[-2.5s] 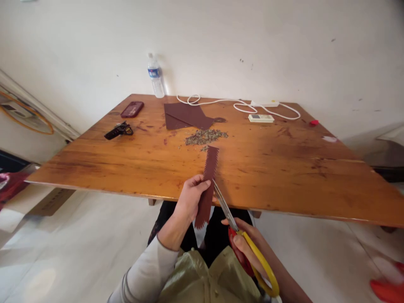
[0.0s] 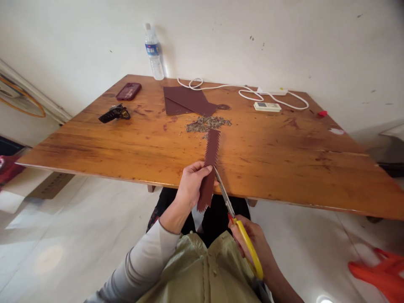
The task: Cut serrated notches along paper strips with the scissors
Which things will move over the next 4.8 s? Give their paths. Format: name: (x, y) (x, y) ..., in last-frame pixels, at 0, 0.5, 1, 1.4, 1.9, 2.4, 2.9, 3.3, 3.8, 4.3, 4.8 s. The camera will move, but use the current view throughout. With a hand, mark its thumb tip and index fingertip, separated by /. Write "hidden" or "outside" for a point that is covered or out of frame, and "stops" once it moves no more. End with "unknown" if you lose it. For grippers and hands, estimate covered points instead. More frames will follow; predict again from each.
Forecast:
scissors with yellow and red handles: (235, 220) (235, 220) (242, 218) (244, 219) (246, 219) (247, 220) (245, 217) (246, 217) (246, 216) (247, 217) (240, 219)
right hand: (225, 221)/(231, 234) (227, 221)/(231, 234) (240, 222)/(232, 228) (241, 223)/(235, 229) (243, 222)/(239, 231) (242, 222)/(239, 229) (244, 220)/(236, 226) (245, 219)/(237, 226) (242, 220)/(236, 225) (242, 220)/(245, 234) (239, 224)/(229, 227)

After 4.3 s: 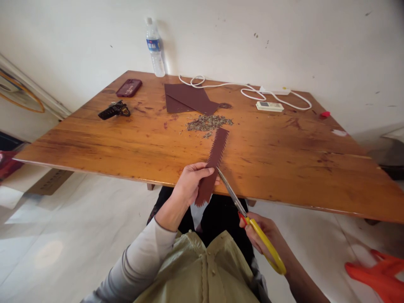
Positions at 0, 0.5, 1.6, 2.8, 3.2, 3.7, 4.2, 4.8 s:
scissors with yellow and red handles: (247, 218) (240, 219) (244, 217) (241, 219) (238, 219) (241, 218) (244, 218) (245, 218)
left hand: (219, 170)/(214, 170) (219, 168)/(211, 167) (217, 165)/(210, 168) (218, 165)/(210, 170) (215, 166)/(209, 171) (215, 163)/(206, 169) (217, 165)/(210, 169) (218, 169)/(212, 170)
right hand: (242, 221)/(245, 234) (239, 224)/(228, 227) (240, 221)/(233, 226) (240, 222)/(230, 227) (231, 223)/(230, 230) (236, 222)/(231, 231) (238, 221)/(235, 226) (245, 221)/(234, 229)

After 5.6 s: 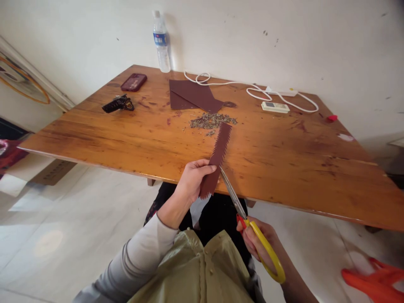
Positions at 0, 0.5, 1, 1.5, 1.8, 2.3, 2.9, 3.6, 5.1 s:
right hand: (240, 224)/(239, 235) (241, 223)/(239, 235) (237, 222)/(227, 230) (234, 223)/(230, 237) (239, 223)/(228, 230) (243, 225)/(235, 232) (243, 226)/(239, 235) (238, 229)/(229, 231) (241, 230)/(233, 233)

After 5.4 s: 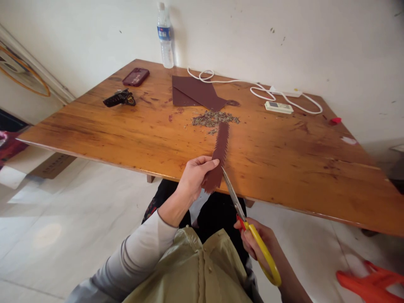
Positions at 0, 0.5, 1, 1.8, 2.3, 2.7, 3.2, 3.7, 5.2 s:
maroon serrated paper strip: (219, 156) (221, 154) (221, 155) (219, 153) (213, 151) (217, 152) (219, 152) (221, 153) (213, 149)

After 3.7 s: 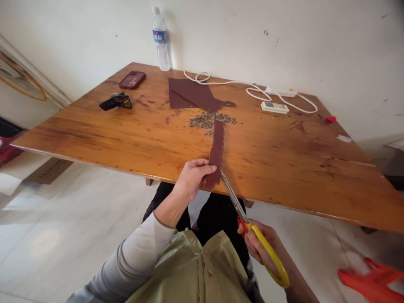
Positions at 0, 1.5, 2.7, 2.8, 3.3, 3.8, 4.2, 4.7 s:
maroon serrated paper strip: (217, 154) (210, 150) (216, 152) (216, 152) (216, 152) (216, 153) (215, 151) (214, 149)
right hand: (241, 226)/(238, 236) (239, 226)/(228, 232) (244, 226)/(236, 233) (242, 226)/(236, 233) (245, 227)/(238, 233) (244, 227)/(240, 237) (237, 225)/(232, 236) (232, 225)/(230, 234)

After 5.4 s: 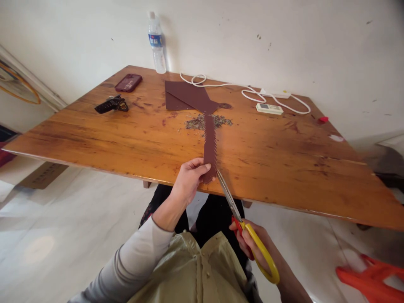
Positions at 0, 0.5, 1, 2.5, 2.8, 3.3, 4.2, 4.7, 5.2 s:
right hand: (238, 226)/(230, 232) (236, 229)/(234, 233) (241, 227)/(234, 234) (228, 231)/(235, 240) (234, 229)/(233, 236) (237, 231)/(235, 235) (235, 233)/(234, 236) (230, 229)/(229, 237) (228, 231)/(236, 242)

